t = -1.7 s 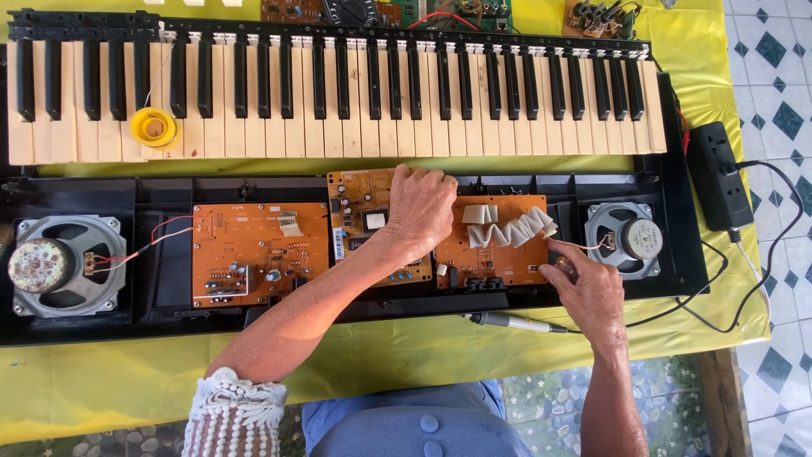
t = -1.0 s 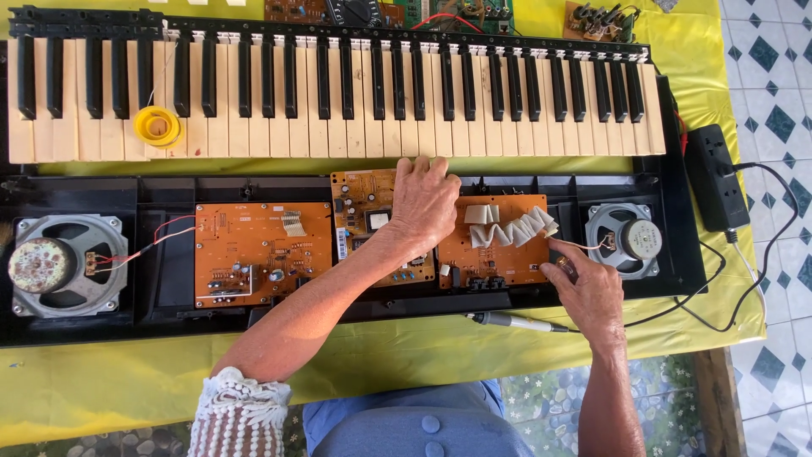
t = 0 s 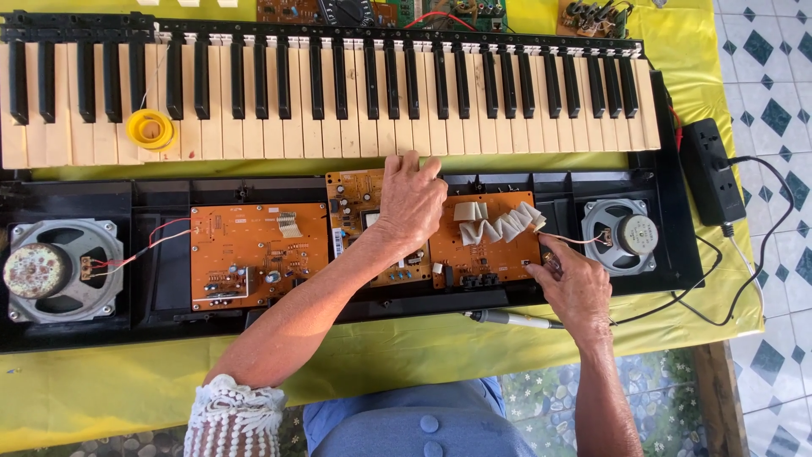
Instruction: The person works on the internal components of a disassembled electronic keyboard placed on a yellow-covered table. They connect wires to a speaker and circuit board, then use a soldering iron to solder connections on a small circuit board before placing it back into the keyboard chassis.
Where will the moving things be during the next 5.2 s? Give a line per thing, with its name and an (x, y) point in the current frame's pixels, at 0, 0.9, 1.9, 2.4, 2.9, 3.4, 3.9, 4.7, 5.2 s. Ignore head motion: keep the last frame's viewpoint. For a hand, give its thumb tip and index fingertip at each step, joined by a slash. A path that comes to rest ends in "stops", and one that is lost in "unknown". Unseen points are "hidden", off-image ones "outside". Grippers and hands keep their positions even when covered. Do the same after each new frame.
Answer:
small brass-capped screwdriver: (549, 259) (545, 266) (542, 225) (543, 223) (543, 221) (543, 222) (541, 204) (540, 194) (501, 188)
left hand: (433, 205)/(432, 200) (430, 205)/(433, 195) (432, 210)/(431, 197) (433, 209)/(434, 198) (431, 210)/(433, 198) (432, 211)/(434, 199) (432, 213)/(435, 199) (438, 213)/(438, 205) (432, 227)/(433, 219)
right hand: (530, 265)/(540, 236) (526, 267)/(539, 239) (546, 235)/(548, 222) (546, 236)/(546, 224) (545, 235)/(547, 225) (544, 240)/(546, 227) (547, 208)/(534, 193) (545, 199)/(537, 192) (533, 184)/(527, 187)

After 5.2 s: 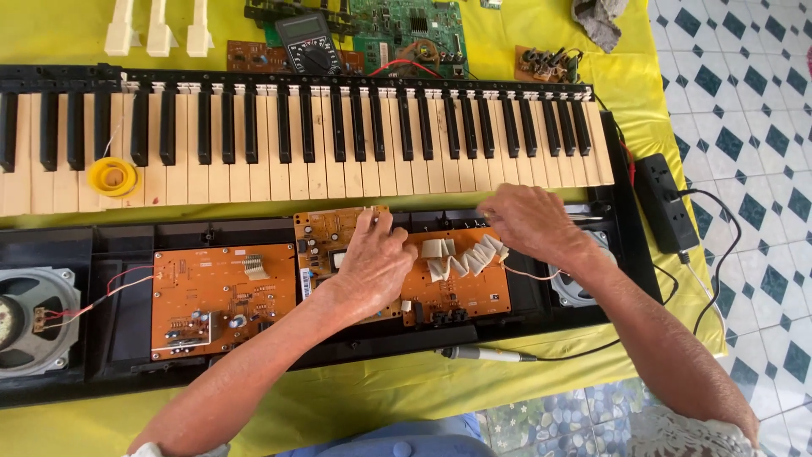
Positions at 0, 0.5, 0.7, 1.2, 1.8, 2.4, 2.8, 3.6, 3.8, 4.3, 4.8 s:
small brass-capped screwdriver: (466, 225) (428, 220) (469, 205) (479, 211) (482, 208) (507, 275) (529, 271) (521, 281) (509, 277) (499, 277) (490, 275)
left hand: (398, 266)/(399, 258) (391, 281)/(398, 266) (392, 282)/(397, 266) (394, 277)/(394, 264) (396, 275)/(399, 265) (470, 245)/(483, 261) (482, 249)/(493, 261) (497, 363)/(485, 299) stops
right hand: (495, 222)/(490, 224) (438, 226)/(449, 227) (471, 214)/(479, 215) (471, 217)/(487, 218) (474, 209)/(486, 212) (486, 243)/(485, 249) (494, 251)/(488, 246) (504, 271)/(506, 272) (504, 267)/(499, 270) (516, 271)/(494, 269) (504, 258)/(501, 272)

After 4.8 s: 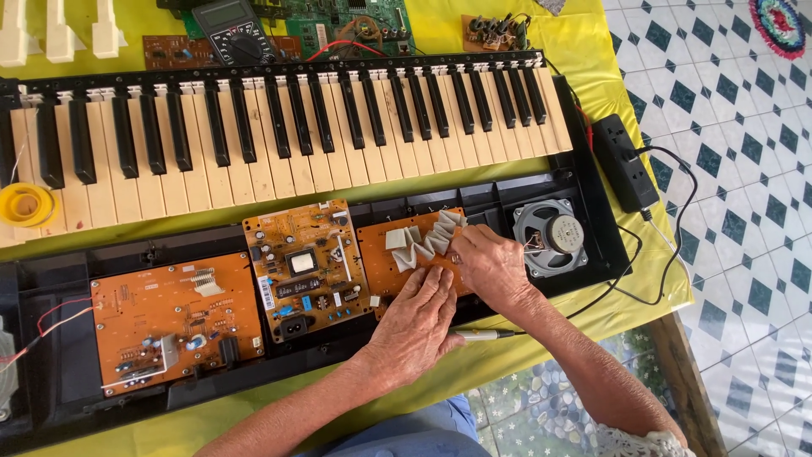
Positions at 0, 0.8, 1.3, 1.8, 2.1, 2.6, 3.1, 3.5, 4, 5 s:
small brass-capped screwdriver: (454, 258) (467, 268) (469, 275) (465, 274) (465, 272) (489, 252) (484, 252) (487, 252) (488, 249) (478, 252)
left hand: (468, 343)/(452, 286) (465, 342)/(455, 287) (465, 340)/(454, 286) (459, 340)/(454, 287) (459, 339)/(454, 288) (431, 306)/(431, 276) (400, 279)/(400, 222) (400, 276)/(398, 220) (400, 274)/(400, 218) (399, 271)/(397, 225)
right hand: (467, 239)/(465, 253) (480, 254)/(459, 252) (483, 267)/(457, 257) (482, 265)/(459, 257) (482, 264)/(458, 257) (482, 252)/(480, 238) (483, 252)/(491, 258) (484, 248)/(493, 256) (484, 245)/(491, 252) (483, 252)/(481, 253)

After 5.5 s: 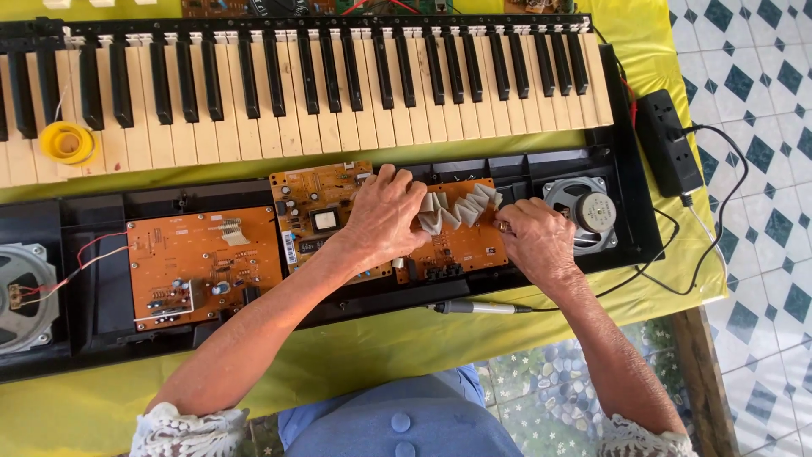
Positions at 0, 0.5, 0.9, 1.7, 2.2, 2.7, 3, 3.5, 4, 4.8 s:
small brass-capped screwdriver: (502, 226) (502, 223) (500, 223) (506, 227) (507, 222) (502, 226) (512, 234) (516, 269) (516, 265) (523, 260)
left hand: (421, 237)/(416, 195) (427, 232)/(420, 194) (429, 236)/(413, 205) (416, 233)/(414, 194) (421, 235)/(413, 193) (420, 236)/(415, 196) (420, 237)/(416, 193) (424, 232)/(419, 194) (428, 238)/(416, 194) (461, 187)/(412, 201)
right hand: (508, 223)/(504, 225) (509, 225)/(505, 224) (511, 225)/(504, 225) (507, 225)/(506, 226) (510, 222)/(510, 220) (508, 225)/(510, 225) (513, 232)/(511, 223) (514, 273)/(508, 267) (509, 269)/(508, 266) (504, 262)/(506, 258)

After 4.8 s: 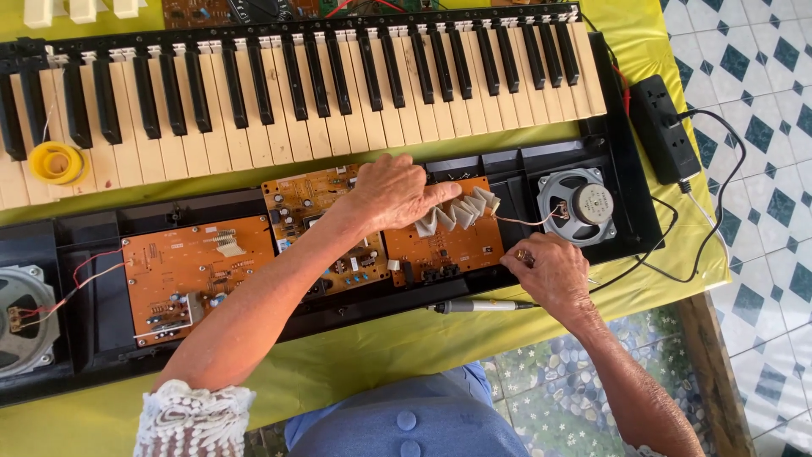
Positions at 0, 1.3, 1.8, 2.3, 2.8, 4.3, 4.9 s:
small brass-capped screwdriver: (523, 256) (512, 264) (527, 258) (530, 252) (514, 251) (527, 234) (527, 242)
left hand: (456, 186)/(408, 202) (393, 207)/(393, 194) (391, 207)/(391, 195) (392, 206)/(389, 196) (388, 207)/(389, 199) stops
right hand: (504, 259)/(506, 256) (508, 266)/(507, 264) (513, 262)/(511, 261) (516, 256)/(514, 257) (508, 257)/(515, 261) (503, 236)/(498, 234) (513, 251)/(509, 250)

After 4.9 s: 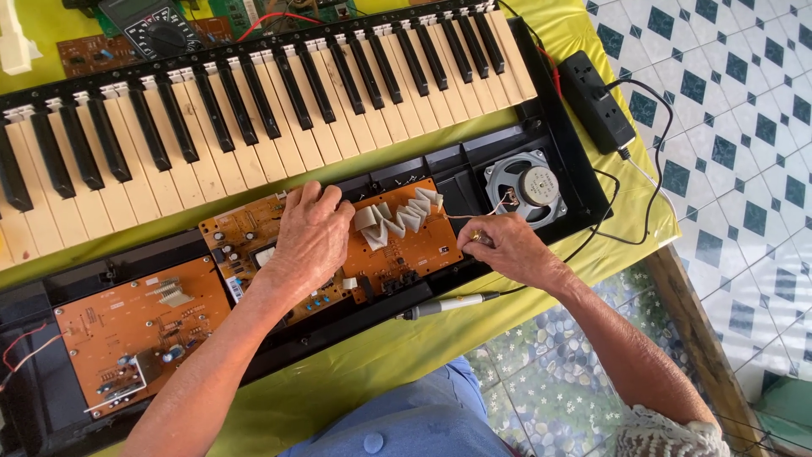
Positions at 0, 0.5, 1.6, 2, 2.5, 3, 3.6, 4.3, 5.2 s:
small brass-capped screwdriver: (478, 237) (470, 244) (461, 239) (463, 235) (468, 231) (475, 234) (498, 242) (481, 278) (477, 255)
left hand: (341, 229)/(344, 214) (342, 228)/(344, 213) (342, 231)/(345, 212) (372, 224)/(376, 214) (439, 258)/(444, 251) (452, 254)/(451, 253) (453, 253)/(461, 254) (450, 249)/(448, 253) (458, 244)/(469, 236)
right hand: (466, 249)/(463, 248) (458, 254)/(458, 253) (460, 250)/(471, 251) (461, 251)/(473, 252) (456, 250)/(473, 250) (464, 251)/(476, 252) (488, 247)/(488, 247) (475, 268)/(473, 266) (464, 258)/(479, 262)

